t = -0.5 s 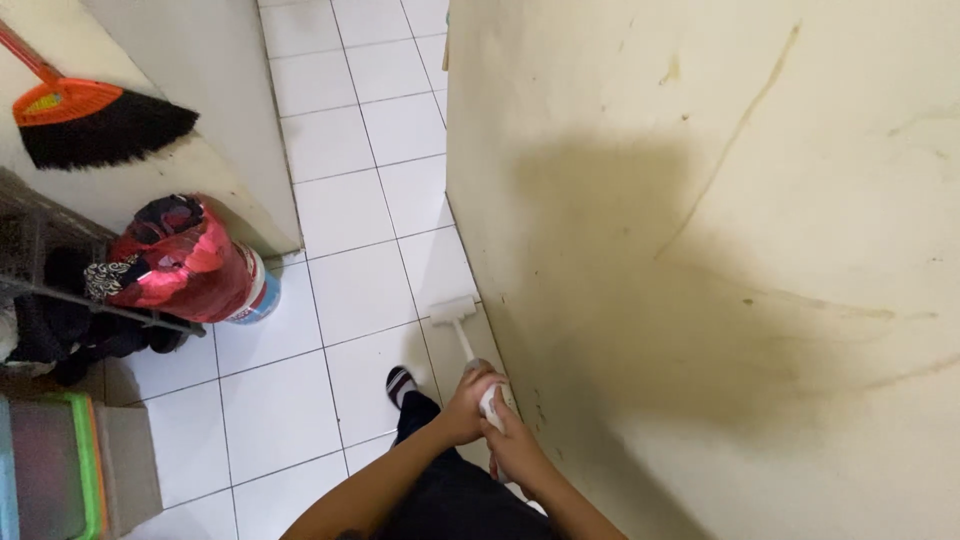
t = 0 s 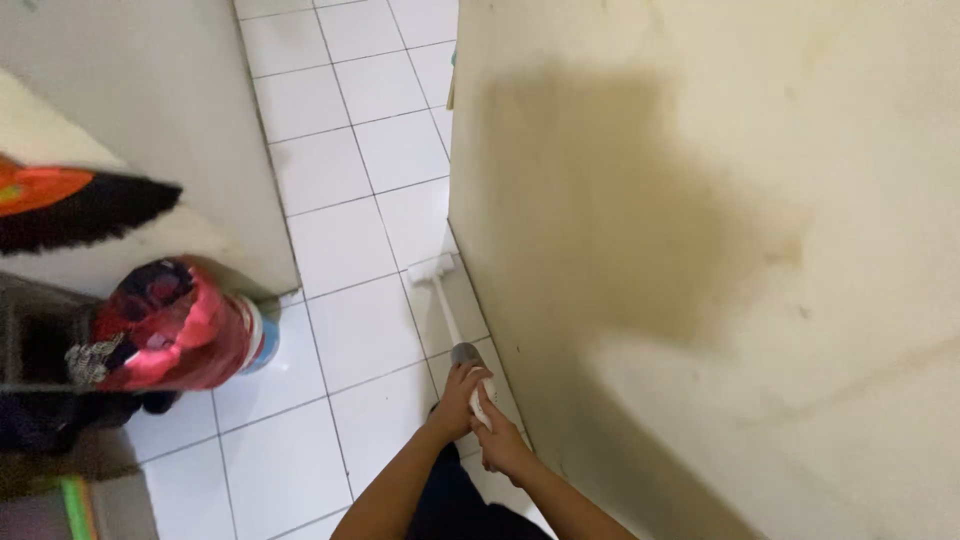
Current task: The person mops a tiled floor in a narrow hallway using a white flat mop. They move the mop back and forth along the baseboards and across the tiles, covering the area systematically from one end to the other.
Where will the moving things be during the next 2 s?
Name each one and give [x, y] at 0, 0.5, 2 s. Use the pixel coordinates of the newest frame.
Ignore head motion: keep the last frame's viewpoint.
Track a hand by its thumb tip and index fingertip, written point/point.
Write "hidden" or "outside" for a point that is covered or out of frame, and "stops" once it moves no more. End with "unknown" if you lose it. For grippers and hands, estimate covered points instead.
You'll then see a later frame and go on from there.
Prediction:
white flat mop: [456, 336] [461, 322] [450, 279]
left hand: [490, 405]/[493, 374] [487, 396]/[503, 358] [463, 360]/[483, 317]
right hand: [475, 420]/[479, 385] [483, 402]/[490, 370] [467, 344]/[474, 324]

